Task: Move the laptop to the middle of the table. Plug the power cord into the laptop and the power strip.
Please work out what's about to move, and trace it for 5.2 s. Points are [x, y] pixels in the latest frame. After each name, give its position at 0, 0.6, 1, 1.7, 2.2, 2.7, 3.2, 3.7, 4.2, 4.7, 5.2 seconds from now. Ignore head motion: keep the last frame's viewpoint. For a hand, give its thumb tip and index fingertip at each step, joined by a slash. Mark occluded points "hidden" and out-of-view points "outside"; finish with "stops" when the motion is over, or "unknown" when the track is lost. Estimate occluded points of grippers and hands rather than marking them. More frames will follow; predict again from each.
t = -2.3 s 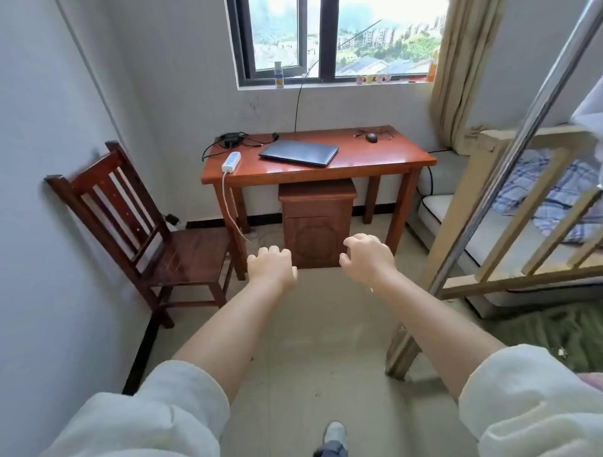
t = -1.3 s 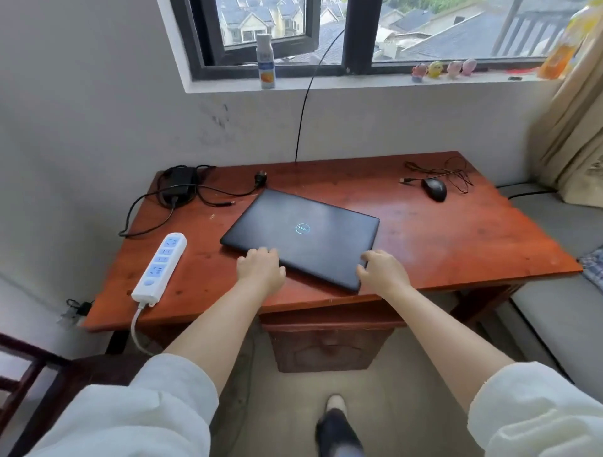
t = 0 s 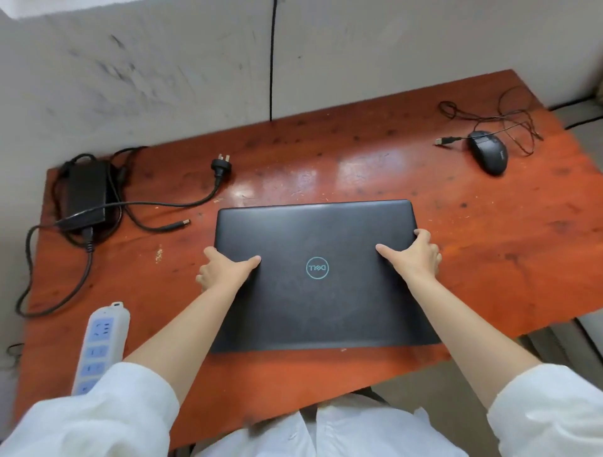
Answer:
black Dell laptop: [318, 273] [354, 268] stops
black power cord with adapter: [87, 198] [87, 198] [87, 198] [87, 198] [87, 198] [87, 197] [74, 197] [83, 195] [64, 192] [44, 195] [62, 199]
left hand: [256, 257]/[214, 256] [289, 267]/[245, 271] [289, 268]/[244, 265] [204, 291]/[185, 286] [137, 271]/[138, 255] [159, 212]/[165, 214] [132, 307]/[141, 307] [152, 230]/[163, 226] [181, 263]/[177, 264] [152, 210]/[156, 210] [186, 258]/[193, 250]
right hand: [378, 245]/[416, 232] [406, 231]/[432, 213] [410, 233]/[436, 216] [286, 248]/[286, 225] [236, 245]/[238, 228] [240, 251]/[243, 239] [243, 246]/[247, 228] [264, 245]/[262, 231] stops

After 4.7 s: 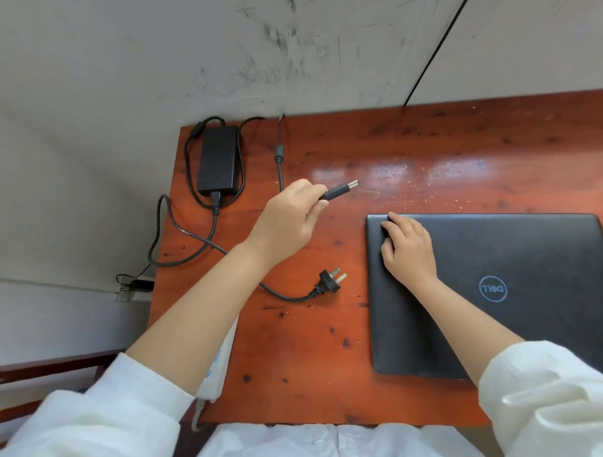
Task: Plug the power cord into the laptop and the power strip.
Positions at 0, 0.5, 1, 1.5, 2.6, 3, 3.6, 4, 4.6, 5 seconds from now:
black power cord with adapter: [218, 162] [217, 165] [218, 162] [219, 161] [225, 167] [220, 173] [200, 175] [203, 170] stops
left hand: [317, 196]/[315, 195] [315, 244]/[319, 237] [338, 233]/[344, 227] [348, 230]/[347, 227] [308, 261]/[303, 245] [312, 299]/[311, 282] [188, 304]/[192, 285] [192, 285]/[205, 265] [207, 281]/[202, 281] [215, 283]/[205, 294]
right hand: [392, 244]/[387, 229] [391, 242]/[387, 229] [391, 242]/[387, 229] [389, 241]/[387, 228] [391, 242]/[387, 229] [392, 239]/[388, 225] [296, 315]/[295, 300] [289, 316]/[295, 305] [290, 315]/[296, 304] [296, 316]/[297, 300]

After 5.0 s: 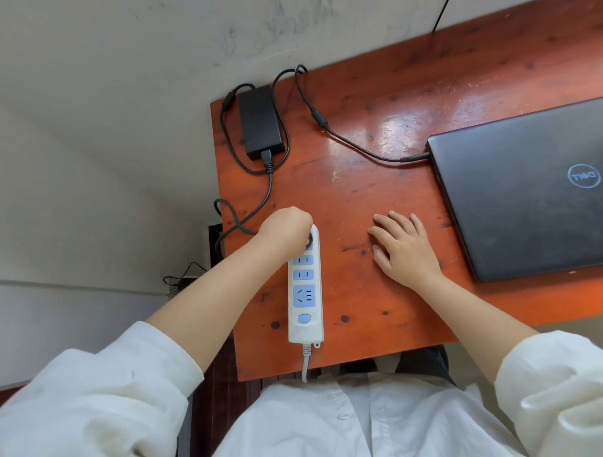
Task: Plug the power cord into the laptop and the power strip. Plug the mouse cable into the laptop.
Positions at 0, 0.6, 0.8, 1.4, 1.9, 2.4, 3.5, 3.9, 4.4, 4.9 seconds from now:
black power cord with adapter: [260, 122] [258, 122] [258, 123] [299, 115] stops
left hand: [295, 229]/[291, 238] [295, 232]/[295, 235] [286, 223]/[287, 226] [353, 197]/[348, 192] outside outside outside outside outside outside
right hand: [378, 250]/[374, 237] [378, 251]/[374, 237] [378, 253]/[373, 239] [460, 205]/[448, 177] outside outside outside outside outside outside

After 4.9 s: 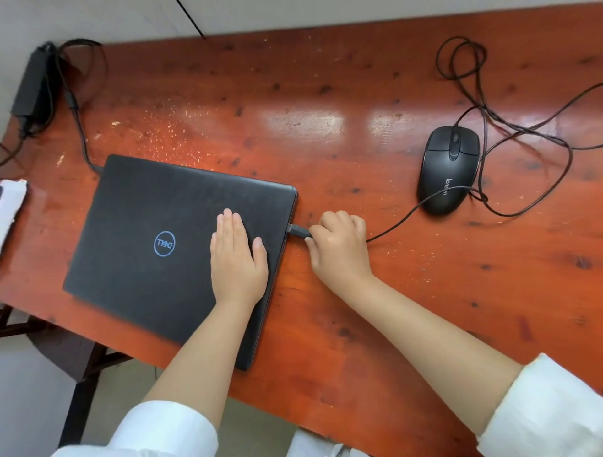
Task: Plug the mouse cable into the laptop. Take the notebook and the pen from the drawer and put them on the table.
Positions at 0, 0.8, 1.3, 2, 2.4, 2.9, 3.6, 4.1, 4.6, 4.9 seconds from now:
black wired mouse: [448, 170] [438, 175] [438, 176] [347, 246] [326, 312] [327, 323] stops
left hand: [251, 238]/[230, 211] [252, 238]/[233, 214] [252, 241]/[237, 216] [252, 243]/[237, 212] [221, 284]/[218, 247] [158, 317]/[141, 288] [139, 307]/[101, 268] [116, 354]/[107, 319] [163, 354]/[157, 336] [186, 316]/[174, 298]
right hand: [318, 251]/[322, 253] [432, 126]/[439, 118] [403, 172]/[461, 125] [327, 247]/[356, 185] [305, 302]/[326, 276] [211, 350]/[234, 311] [236, 356]/[247, 320] [197, 398]/[212, 380] [241, 387]/[261, 376] [275, 344]/[298, 343]

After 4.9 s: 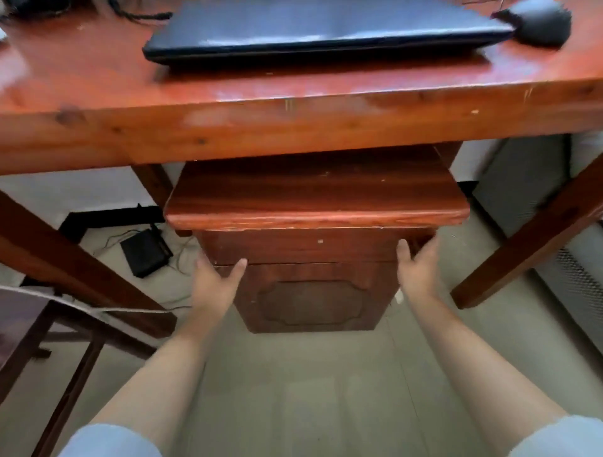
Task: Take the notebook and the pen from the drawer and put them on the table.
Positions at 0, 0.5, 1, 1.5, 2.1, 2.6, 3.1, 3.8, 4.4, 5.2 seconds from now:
wooden drawer: [318, 245] [323, 241] [333, 244] [342, 276] [339, 308] [335, 333] [335, 333] [335, 333] [335, 333] [340, 323]
gray notebook with clasp: hidden hidden hidden hidden [335, 304] [335, 304] [328, 287] [334, 304] [301, 299] [329, 241]
silver pen: hidden hidden hidden hidden hidden hidden [371, 265] [407, 263] [423, 243] [362, 364]
left hand: [244, 260]/[214, 244] [251, 247]/[209, 238] [259, 254]/[211, 247] [241, 302]/[209, 292] [286, 310]/[280, 292] [282, 307]/[269, 329] [275, 289]/[268, 284] [287, 276]/[241, 261] [262, 317]/[191, 270] [288, 255]/[274, 213]
right hand: [403, 240]/[430, 226] [405, 233]/[437, 227] [414, 232]/[436, 230] [454, 273]/[461, 265] [380, 303]/[385, 285] [357, 301]/[358, 305] [379, 279]/[380, 289] [386, 283]/[397, 280] [384, 265]/[416, 296] [391, 387]/[374, 346]

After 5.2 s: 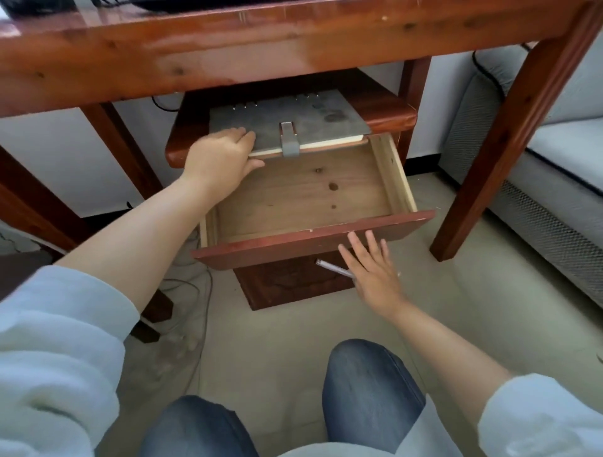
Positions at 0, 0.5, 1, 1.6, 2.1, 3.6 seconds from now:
wooden drawer: [318, 240] [307, 194] [303, 174] [293, 171] hidden hidden
gray notebook with clasp: [287, 123] [288, 95] [290, 91] [273, 99] outside outside
silver pen: [341, 270] [322, 211] [313, 184] [362, 131] outside outside
left hand: [260, 158]/[246, 127] [247, 127]/[231, 108] [253, 115]/[239, 93] [243, 144]/[232, 133] [88, 28]/[74, 103] [7, 2]/outside
right hand: [369, 287]/[348, 250] [339, 225]/[331, 189] [324, 190]/[315, 162] [327, 132]/[332, 140] outside outside

